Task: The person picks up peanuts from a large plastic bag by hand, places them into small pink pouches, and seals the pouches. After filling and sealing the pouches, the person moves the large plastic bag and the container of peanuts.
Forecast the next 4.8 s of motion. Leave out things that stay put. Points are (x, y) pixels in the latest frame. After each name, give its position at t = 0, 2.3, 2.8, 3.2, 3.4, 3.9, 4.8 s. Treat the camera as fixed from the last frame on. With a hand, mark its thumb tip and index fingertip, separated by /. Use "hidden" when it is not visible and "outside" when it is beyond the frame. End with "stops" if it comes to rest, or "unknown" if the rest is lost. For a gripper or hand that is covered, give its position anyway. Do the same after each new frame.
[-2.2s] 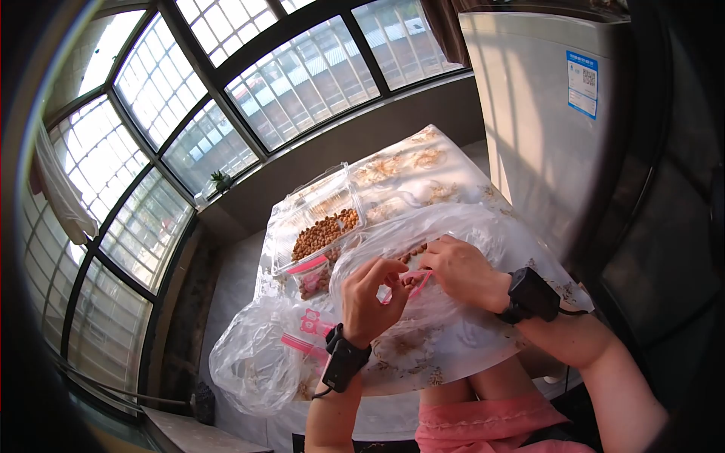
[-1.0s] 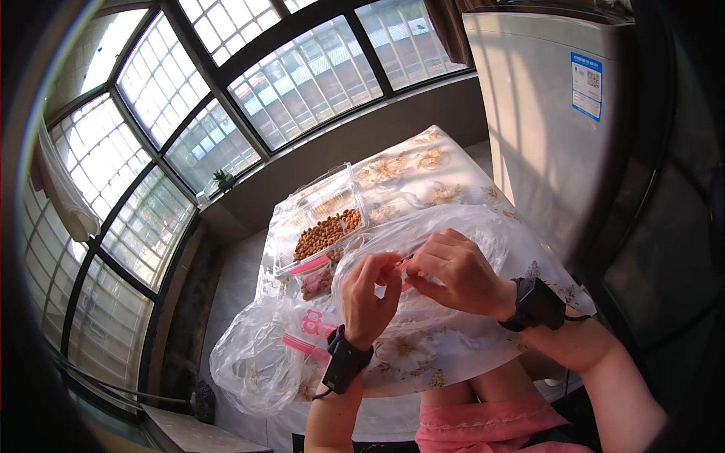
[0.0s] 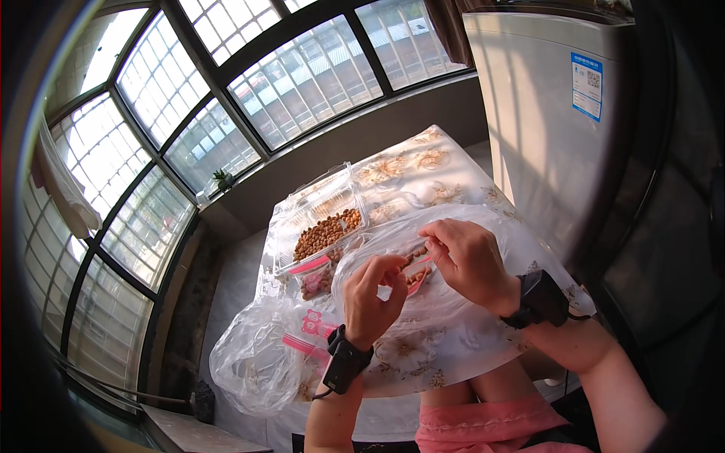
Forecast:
small pink zip pouch with peanuts: (415, 280) hidden (415, 281) (424, 291) (424, 291) (417, 283) (407, 290)
right hand: (432, 242)/(427, 235) (448, 265)/(443, 262) (448, 264)/(442, 260) (449, 266)/(442, 263) (449, 267)/(442, 263) (439, 251)/(432, 244) (411, 288)/(402, 274)

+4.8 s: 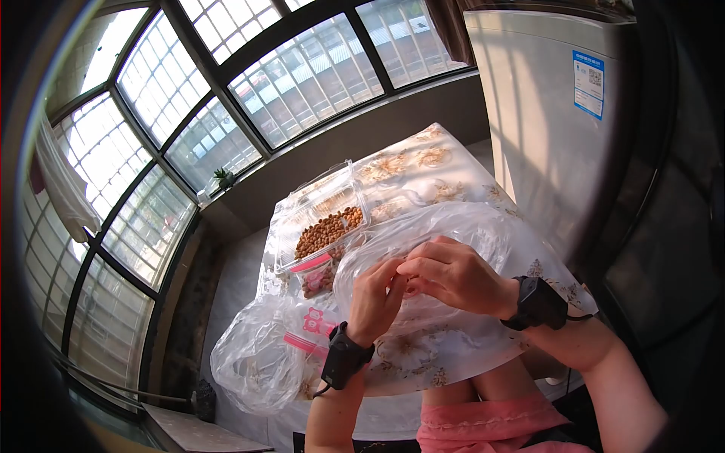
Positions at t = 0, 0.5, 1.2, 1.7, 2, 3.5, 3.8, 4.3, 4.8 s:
small pink zip pouch with peanuts: (409, 288) (408, 285) (389, 269) (394, 271) (397, 271) hidden (401, 275) (406, 278) (408, 277)
left hand: (404, 273)/(407, 264) (402, 271)/(406, 265) (376, 261)/(380, 253) (383, 262)/(386, 256) (385, 263)/(389, 256) unknown
right hand: (413, 286)/(404, 272) (414, 277)/(411, 266) (440, 274)/(428, 269) (448, 269)/(438, 266) (445, 270)/(437, 268) (439, 265)/(431, 263) (424, 262)/(417, 251) (425, 256)/(416, 244) (443, 274)/(445, 259)

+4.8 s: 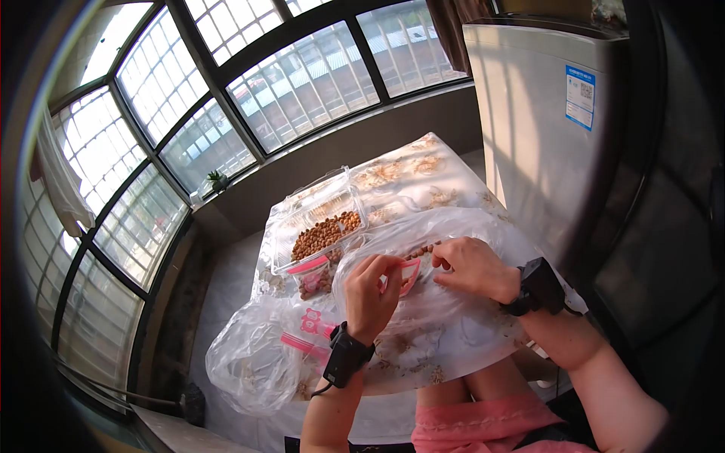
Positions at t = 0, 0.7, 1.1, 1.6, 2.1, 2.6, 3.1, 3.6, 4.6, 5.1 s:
small pink zip pouch with peanuts: (406, 277) (419, 282) (405, 276) (408, 292) (397, 273) (408, 265) (411, 264) (411, 270) (419, 270) (417, 278)
left hand: (396, 267)/(398, 264) (413, 276)/(414, 269) (405, 273)/(405, 267) (407, 274)/(410, 272) (389, 261)/(393, 258) (418, 283)/(414, 261) (404, 266)/(398, 250) (406, 266)/(404, 254) (417, 283)/(409, 273) (414, 281)/(409, 277)
right hand: (438, 275)/(441, 262) (434, 249)/(433, 237) (431, 250)/(429, 239) (415, 274)/(411, 267) (419, 272)/(422, 267) (423, 260)/(425, 241) (420, 275)/(420, 248) (423, 276)/(425, 271) (431, 251)/(418, 245) (429, 262)/(411, 247)

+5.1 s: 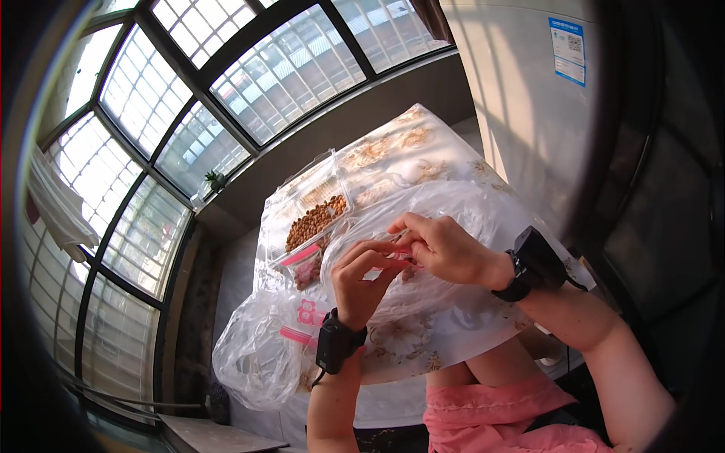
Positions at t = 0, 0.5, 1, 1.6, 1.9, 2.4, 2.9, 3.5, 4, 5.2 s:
small pink zip pouch with peanuts: (404, 260) (403, 257) (397, 248) (397, 246) (393, 245) stops
left hand: (402, 263)/(395, 260) (395, 259)/(384, 258) (395, 257)/(382, 233) (391, 252)/(381, 231) (403, 256)/(371, 230) (393, 267)/(384, 240) (373, 259)/(380, 248) (380, 263)/(380, 251) (359, 242)/(351, 238) (376, 263)/(371, 257)
right hand: (415, 243)/(395, 229) (404, 258)/(392, 232) (402, 262)/(394, 222) (408, 253)/(401, 214) (423, 240)/(416, 224) (429, 238)/(417, 227) (428, 244)/(408, 228) (431, 242)/(418, 236) stops

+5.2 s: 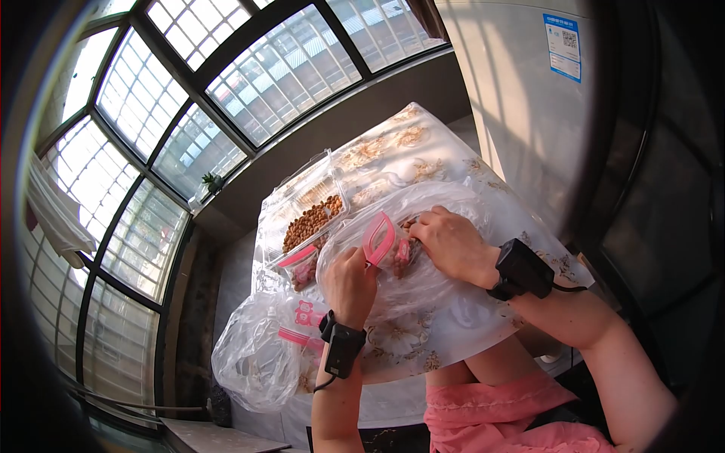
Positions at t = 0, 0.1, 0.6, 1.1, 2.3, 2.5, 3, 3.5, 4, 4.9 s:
small pink zip pouch with peanuts: (387, 246) (387, 246) (388, 245) (388, 245) (386, 245) (386, 247) (387, 248) (390, 249) (391, 248) (385, 261)
empty pink zip pouch: (323, 327) (323, 327) (323, 327) (323, 327) (323, 327) (323, 327) (323, 327) (323, 327) (323, 327) (439, 412)
left hand: (373, 263)/(367, 257) (375, 265)/(369, 259) (355, 242)/(351, 240) (363, 244)/(364, 241) (347, 257)/(354, 254) (348, 258)/(355, 258) (355, 259)/(360, 261) (361, 261)/(365, 262) (356, 261)/(364, 260) (606, 442)/(631, 425)
right hand: (426, 241)/(418, 236) (427, 241)/(418, 236) (425, 242)/(417, 237) (426, 243)/(416, 237) (423, 230)/(412, 228) (411, 221)/(404, 219) (395, 237)/(386, 233) (391, 248)/(380, 242) (397, 242)/(386, 236) (384, 254)/(381, 234)

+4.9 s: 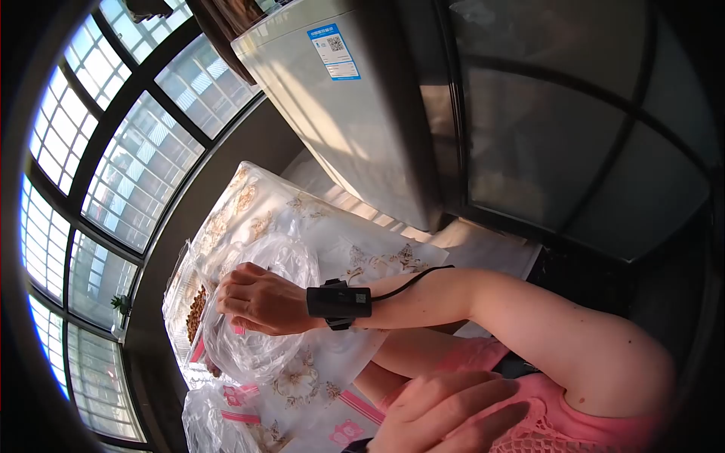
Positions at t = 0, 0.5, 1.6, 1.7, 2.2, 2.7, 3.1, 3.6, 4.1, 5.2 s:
empty pink zip pouch: (350, 428) (448, 402) (448, 402) (448, 402) hidden hidden hidden hidden hidden hidden
left hand: (490, 421)/(510, 400) (624, 415)/(640, 393) (638, 395)/(646, 374) (622, 407)/(628, 390) (558, 296)/(555, 288) (612, 312)/(608, 304) (611, 327)/(614, 310) (603, 340)/(604, 322) (570, 366)/(585, 342) (231, 332)/(228, 326)

